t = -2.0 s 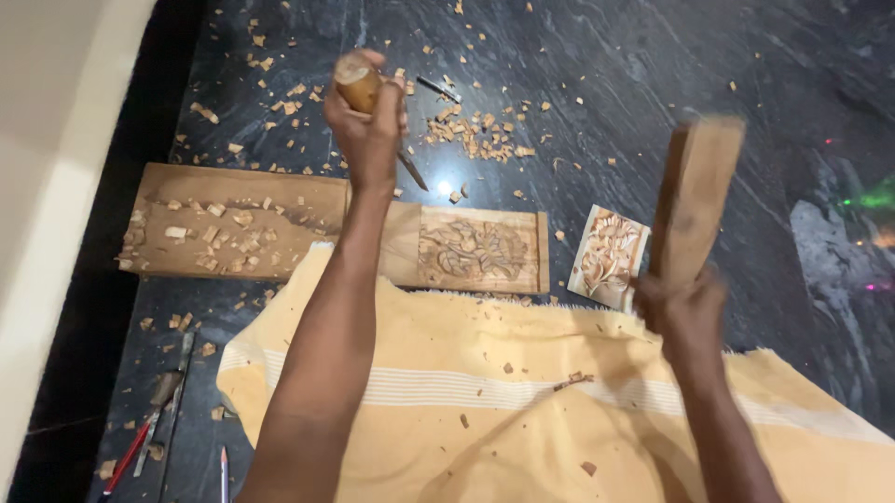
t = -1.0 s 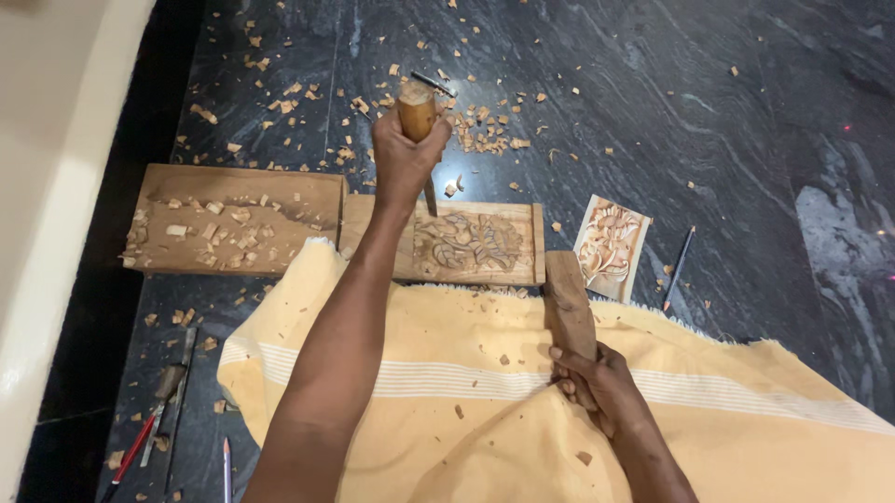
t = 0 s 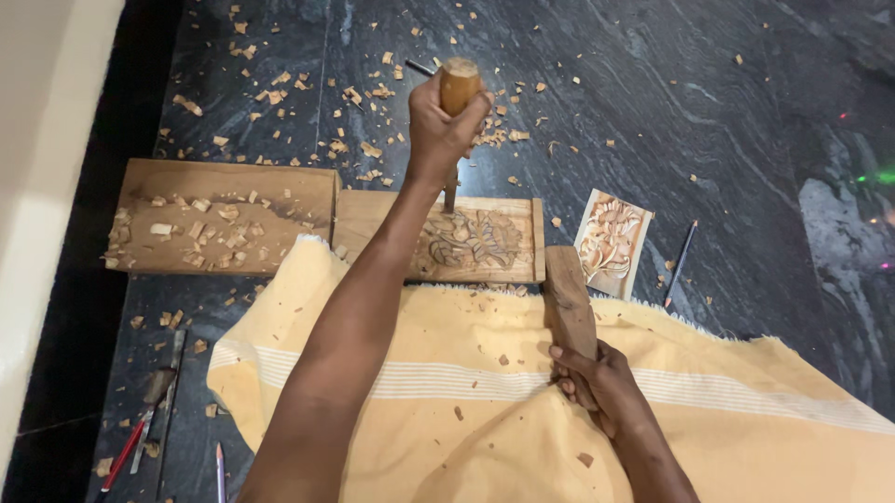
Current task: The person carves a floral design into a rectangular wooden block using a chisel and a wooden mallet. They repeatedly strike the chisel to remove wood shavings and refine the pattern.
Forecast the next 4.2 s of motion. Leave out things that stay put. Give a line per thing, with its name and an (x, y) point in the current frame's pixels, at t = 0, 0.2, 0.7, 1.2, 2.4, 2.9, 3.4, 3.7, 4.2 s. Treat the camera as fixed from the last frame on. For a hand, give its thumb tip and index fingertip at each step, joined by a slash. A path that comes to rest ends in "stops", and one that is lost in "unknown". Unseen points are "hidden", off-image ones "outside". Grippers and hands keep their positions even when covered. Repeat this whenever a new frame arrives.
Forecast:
wooden-handled chisel: (454, 129) (459, 130) (481, 138) (449, 131) (484, 138) (438, 144) (461, 132) stops
wooden mallet: (571, 312) (573, 310) (570, 308) (568, 310) (561, 115) (660, 275) stops
left hand: (487, 93)/(482, 95) (490, 98)/(486, 100) (515, 123)/(513, 114) (477, 99)/(476, 103) (508, 131)/(508, 111) (471, 98)/(463, 91) (510, 89)/(494, 100) (509, 94)/(495, 107) (509, 95)/(494, 110)
right hand: (554, 350)/(559, 349) (556, 350)/(560, 348) (554, 350)/(561, 348) (553, 350)/(560, 349) (605, 202)/(628, 155) (624, 328)/(645, 311) (616, 323)/(634, 312) stops

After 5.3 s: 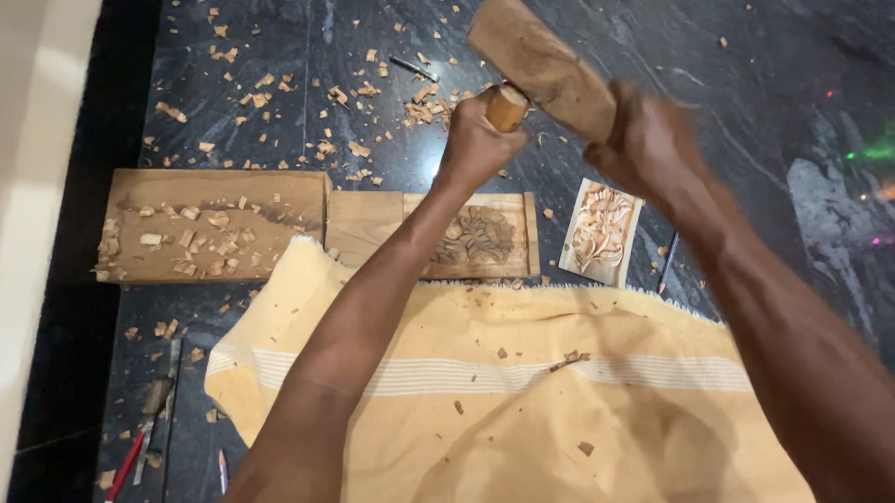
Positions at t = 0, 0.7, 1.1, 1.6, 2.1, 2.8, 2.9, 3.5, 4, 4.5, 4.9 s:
wooden-handled chisel: (496, 126) (455, 127) (469, 136) (481, 137) (507, 157) (439, 135) (442, 132) (450, 124) (475, 122) (343, 140) (357, 152)
wooden mallet: (550, 73) (743, 200) (803, 200) (878, 225) (558, 111) (669, 262) (690, 258) (697, 241) (538, 56) (564, 291) (551, 294)
left hand: (522, 126)/(519, 108) (500, 84)/(488, 92) (524, 107)/(505, 114) (534, 116)/(512, 120) (531, 163)/(532, 142) (481, 89)/(460, 98) (481, 87)/(459, 96) (494, 94)/(474, 92) (494, 115)/(486, 91) (321, 80)/(329, 86) (341, 82)/(346, 90)
right hand: (643, 63)/(659, 50) (655, 267)/(689, 260) (687, 271)/(723, 269) (812, 213)/(822, 237) (623, 184)/(640, 163) (615, 322)/(638, 315) (626, 316)/(654, 312) (635, 308)/(656, 298) (611, 135)/(624, 91) (545, 355)/(555, 339) (535, 352)/(546, 337)

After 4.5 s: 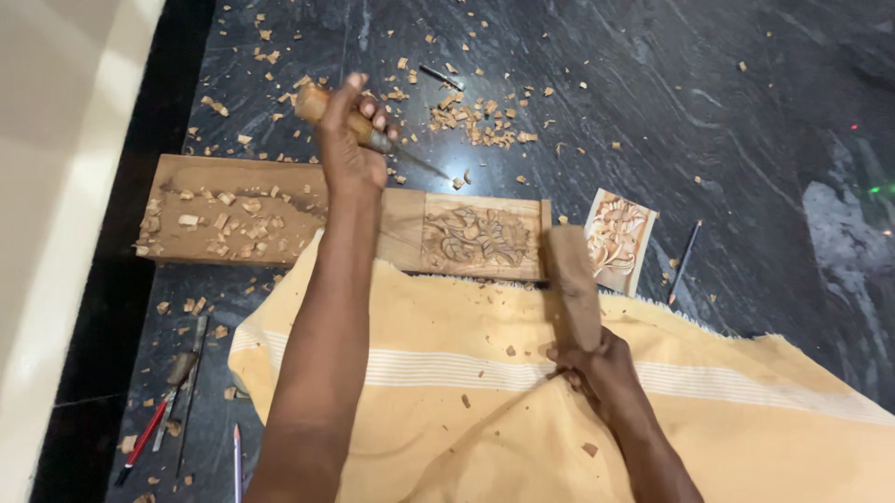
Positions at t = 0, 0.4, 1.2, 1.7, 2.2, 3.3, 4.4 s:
wooden-handled chisel: (369, 133) (382, 145) (452, 120) (461, 115) (484, 124) (528, 149) (461, 136)
wooden mallet: (573, 295) (560, 296) (562, 297) (560, 292) (662, 10) (658, 80) (675, 208)
left hand: (353, 74)/(360, 81) (372, 77)/(376, 85) (484, 47)/(481, 64) (497, 53)/(492, 70) (512, 98)/(510, 83) (552, 151)/(550, 135) (497, 70)/(482, 86)
right hand: (551, 356)/(561, 342) (542, 352)/(553, 339) (541, 346)/(552, 346) (540, 342)/(552, 335) (613, 85)/(655, 69) (625, 157)/(651, 136) (620, 265)/(655, 259)

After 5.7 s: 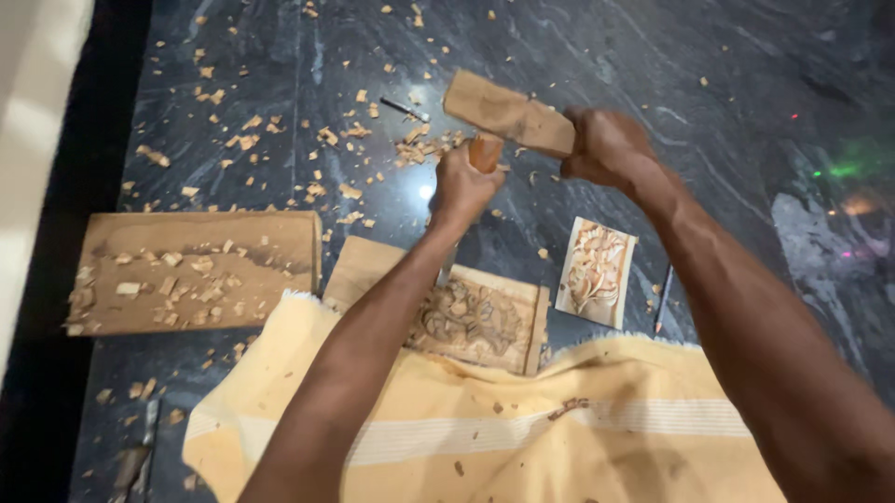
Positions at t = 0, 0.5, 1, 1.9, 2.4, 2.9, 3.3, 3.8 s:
wooden-handled chisel: (468, 196) (503, 198) (534, 224) (488, 250) (449, 217) (421, 211) stops
wooden mallet: (516, 117) (564, 153) (606, 190) (607, 306) (575, 313) (566, 314) stops
left hand: (500, 165)/(489, 148) (532, 195)/(529, 176) (555, 235)/(557, 218) (535, 238)/(525, 232) (485, 159)/(468, 153) (433, 157)/(422, 153) stops
right hand: (568, 161)/(568, 111) (600, 176)/(599, 163) (607, 243)/(634, 202) (582, 367)/(600, 344) (564, 371)/(571, 341) (557, 375)/(567, 350) (555, 373)/(562, 354) (557, 363)/(569, 343)

